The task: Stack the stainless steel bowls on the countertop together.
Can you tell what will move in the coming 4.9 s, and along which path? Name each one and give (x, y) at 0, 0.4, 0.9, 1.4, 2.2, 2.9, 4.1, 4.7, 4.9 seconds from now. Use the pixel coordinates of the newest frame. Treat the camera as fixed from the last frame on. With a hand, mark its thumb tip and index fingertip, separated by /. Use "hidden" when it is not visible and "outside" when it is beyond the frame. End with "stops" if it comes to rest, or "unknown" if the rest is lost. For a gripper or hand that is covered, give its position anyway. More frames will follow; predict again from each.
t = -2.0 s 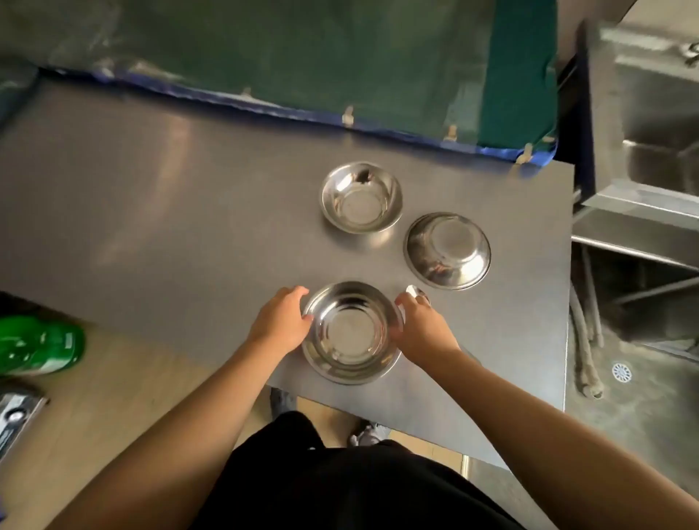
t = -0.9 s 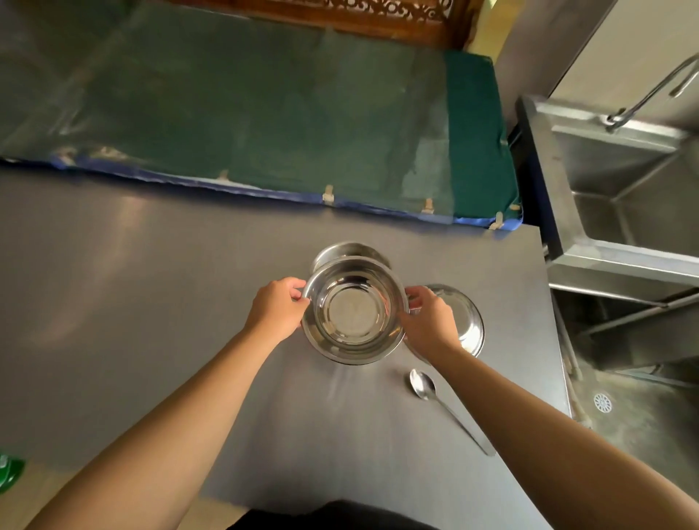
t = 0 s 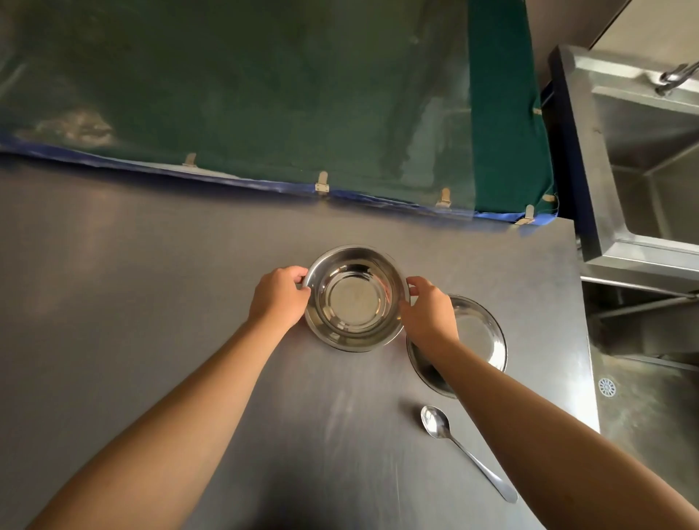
stainless steel bowl: (355, 298) (356, 308) (353, 315) (353, 315) (353, 315) (353, 315) (353, 315) hidden hidden
stainless steel bowl: (464, 342) (464, 342) (464, 342) (462, 347) (487, 334) (507, 317) (405, 302) (361, 313) (359, 316)
left hand: (302, 287)/(307, 275) (303, 299)/(310, 284) (415, 311)/(405, 285) (481, 346)/(451, 288) (501, 331)/(475, 308) (469, 329)/(466, 319) (346, 302)/(354, 271) (306, 312)/(315, 286) (306, 313)/(309, 284)
right hand: (405, 293)/(405, 284) (409, 314)/(409, 296) (465, 321)/(476, 308) (494, 356)/(519, 355) (534, 349)/(533, 349) (554, 377)/(552, 373) (469, 318)/(463, 306) (412, 317)/(411, 310) (413, 323)/(409, 311)

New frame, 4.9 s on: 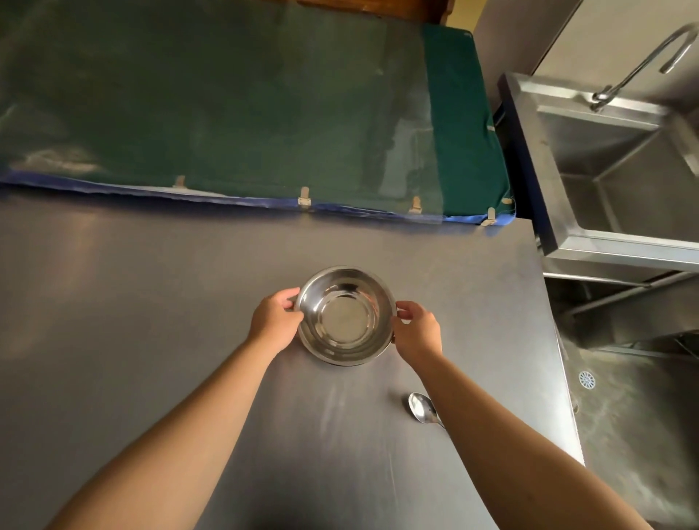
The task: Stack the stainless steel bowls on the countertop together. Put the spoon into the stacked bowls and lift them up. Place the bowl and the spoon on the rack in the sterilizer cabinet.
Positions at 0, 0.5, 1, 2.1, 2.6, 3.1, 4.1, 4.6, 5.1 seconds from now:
stainless steel bowl: (345, 316) (345, 326) (354, 373) (351, 418) (400, 430) outside hidden hidden hidden
metal spoon: (434, 419) (434, 419) (433, 415) (369, 397) (407, 426) outside hidden hidden hidden
left hand: (296, 315)/(296, 289) (306, 342)/(301, 311) (315, 395)/(307, 357) (308, 424)/(303, 383) (356, 430)/(352, 380) outside/(599, 527) unknown
right hand: (395, 317)/(391, 307) (424, 370)/(420, 359) (457, 435)/(447, 428) (383, 427)/(381, 420) (426, 443)/(428, 427) outside unknown

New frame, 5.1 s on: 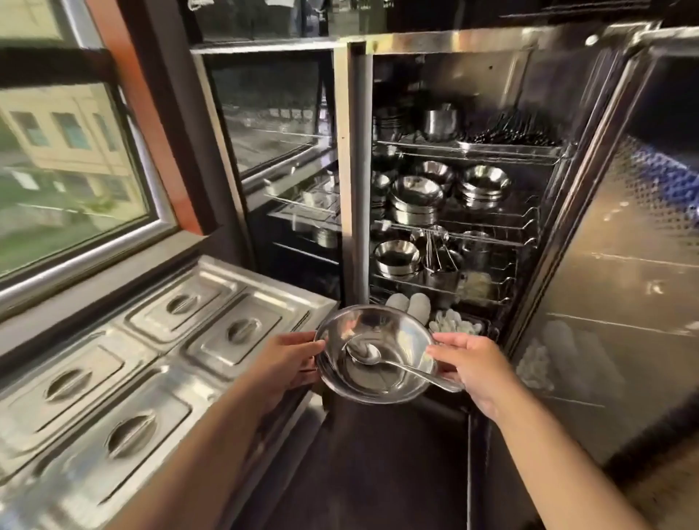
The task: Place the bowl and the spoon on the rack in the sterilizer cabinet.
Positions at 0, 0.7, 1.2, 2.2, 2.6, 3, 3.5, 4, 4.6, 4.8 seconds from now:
stainless steel bowl: (376, 354) (450, 238) (485, 206) (502, 216) stops
metal spoon: (399, 366) (463, 248) (491, 215) (507, 223) (505, 219) (504, 221) (506, 222) (470, 254) (449, 272) (447, 271)
left hand: (325, 346)/(331, 340) (420, 227)/(422, 224) (465, 193)/(463, 198) (484, 207)/(476, 212) (469, 221)/(468, 214) (446, 243)/(446, 224) (437, 251)/(442, 228) stops
right hand: (425, 351)/(428, 338) (485, 246)/(490, 243) (519, 212)/(515, 214) (520, 218)/(536, 222) (514, 215)/(534, 210) (507, 221)/(515, 221) (508, 223)/(507, 229) (475, 257)/(470, 254) (458, 271)/(456, 269) (452, 273)/(452, 269)

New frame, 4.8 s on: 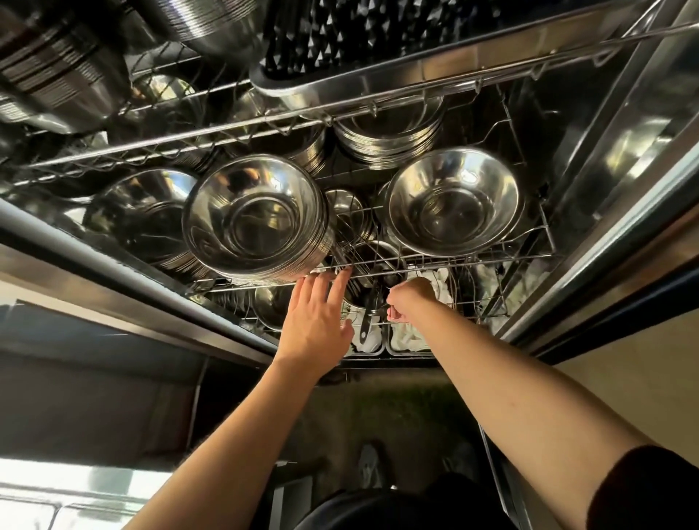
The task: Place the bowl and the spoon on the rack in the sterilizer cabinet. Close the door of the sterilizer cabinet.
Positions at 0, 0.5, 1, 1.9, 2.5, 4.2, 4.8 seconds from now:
stainless steel bowl: (452, 202) (452, 202) (446, 203) (398, 220) (394, 220) hidden (394, 226)
left hand: (349, 322)/(341, 269) (360, 308)/(346, 262) (427, 260)/(427, 228) (369, 276)/(384, 251) (363, 279)/(387, 254) unknown
right hand: (393, 305)/(392, 300) (404, 308)/(405, 307) (486, 233)/(505, 219) (458, 229)/(456, 213) (461, 197)/(450, 211) unknown

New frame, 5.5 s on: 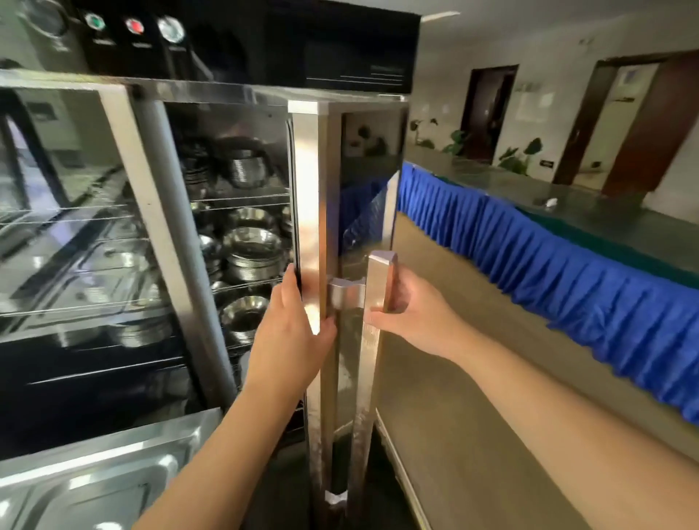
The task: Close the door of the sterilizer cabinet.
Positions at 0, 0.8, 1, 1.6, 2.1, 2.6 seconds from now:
glass sterilizer cabinet door: (349, 295) (308, 240) (303, 230) (284, 218) (283, 217) (297, 221)
left hand: (335, 312)/(295, 264) (204, 259)/(178, 245) (192, 252)/(166, 240) (179, 247)/(146, 229) (182, 254)/(146, 232) (179, 247)/(148, 225)
right hand: (365, 318)/(366, 274) (202, 276)/(219, 286) (190, 261)/(200, 269) (176, 233)/(179, 230) (177, 223)/(182, 225) (171, 227)/(180, 231)

